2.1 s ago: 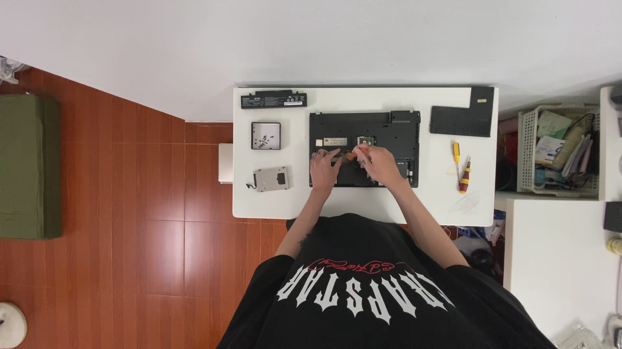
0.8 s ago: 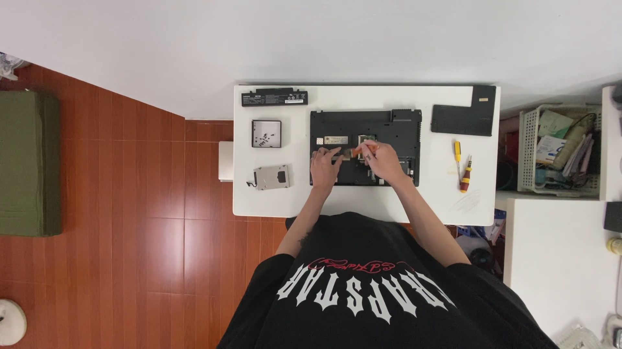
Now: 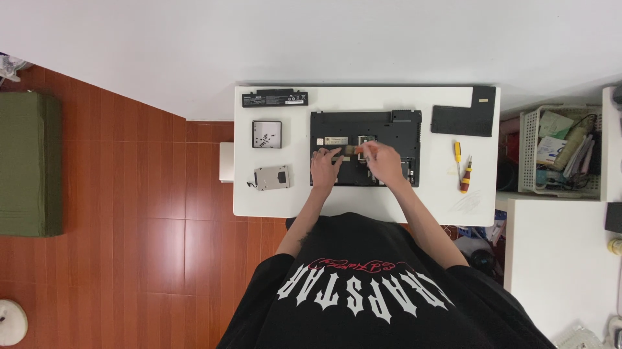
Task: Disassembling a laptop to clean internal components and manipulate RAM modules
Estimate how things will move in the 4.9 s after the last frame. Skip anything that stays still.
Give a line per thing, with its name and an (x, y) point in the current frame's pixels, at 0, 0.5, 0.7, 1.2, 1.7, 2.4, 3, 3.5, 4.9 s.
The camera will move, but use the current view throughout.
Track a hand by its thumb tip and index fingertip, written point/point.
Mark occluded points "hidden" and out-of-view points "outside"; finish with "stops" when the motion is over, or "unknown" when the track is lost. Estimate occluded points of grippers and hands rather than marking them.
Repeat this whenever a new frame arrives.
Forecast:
small orange-handled brush: (363, 149) (366, 148) (367, 147) (360, 150) (383, 160) (382, 196) (383, 192) stops
small dark card: (343, 152) (344, 152) (344, 152) (344, 152) (341, 155) (365, 192) (363, 189) hidden hidden
left hand: (341, 156)/(339, 149) (341, 156)/(340, 149) (341, 157)/(339, 150) (341, 157)/(339, 149) (342, 160)/(338, 154) (363, 191)/(360, 191) (367, 192)/(356, 187) (364, 191)/(365, 172) (366, 190)/(366, 194)
right hand: (364, 149)/(360, 149) (365, 146)/(365, 150) (365, 147)/(365, 147) (362, 152)/(357, 149) (390, 147)/(384, 158) (370, 195)/(371, 193) (369, 190)/(367, 190) (370, 193)/(375, 180) (373, 191)/(374, 179)

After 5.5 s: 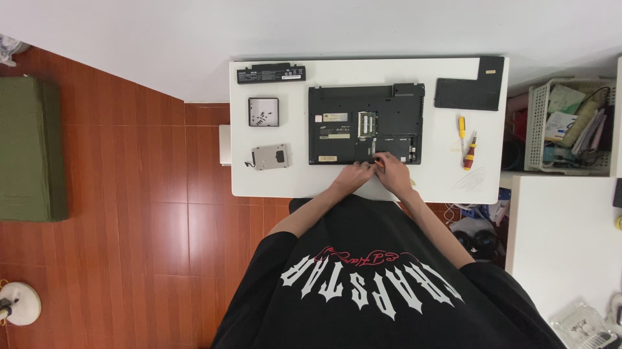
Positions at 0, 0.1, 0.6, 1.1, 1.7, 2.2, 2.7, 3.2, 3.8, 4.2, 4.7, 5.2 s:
left hand: (367, 165)/(367, 170) (368, 167)/(369, 170) (361, 173)/(357, 169) (360, 169)/(358, 170) (360, 167)/(358, 168) (360, 167)/(357, 142) (358, 166)/(362, 161) (362, 165)/(358, 166) (358, 168)/(358, 169) stops

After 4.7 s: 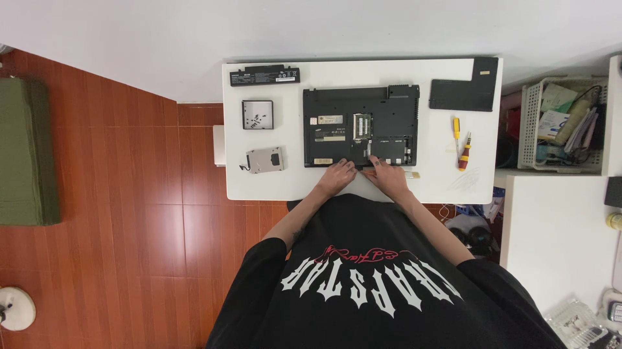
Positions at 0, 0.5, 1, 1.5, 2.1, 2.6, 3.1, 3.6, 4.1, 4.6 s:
small orange-handled brush: (390, 172) (390, 172) (389, 172) (389, 175) (375, 173) (389, 173) stops
right hand: (366, 175)/(370, 157) (367, 174)/(371, 157) (365, 174)/(371, 159) (365, 183)/(368, 174) (360, 170)/(366, 179) (366, 175)/(373, 159) stops

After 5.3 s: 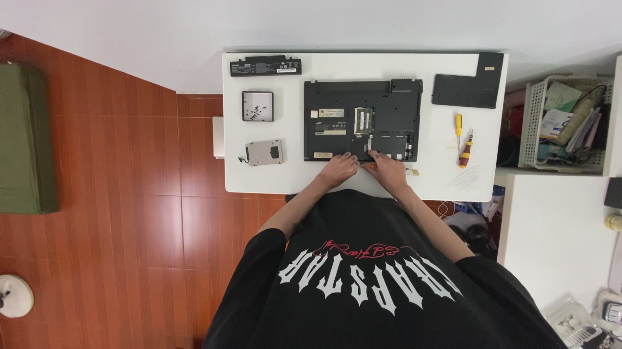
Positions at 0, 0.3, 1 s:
small orange-handled brush: (390, 168) (390, 166) (386, 143)
right hand: (366, 167)/(370, 154) (366, 167)/(370, 155) (370, 155)/(378, 154)

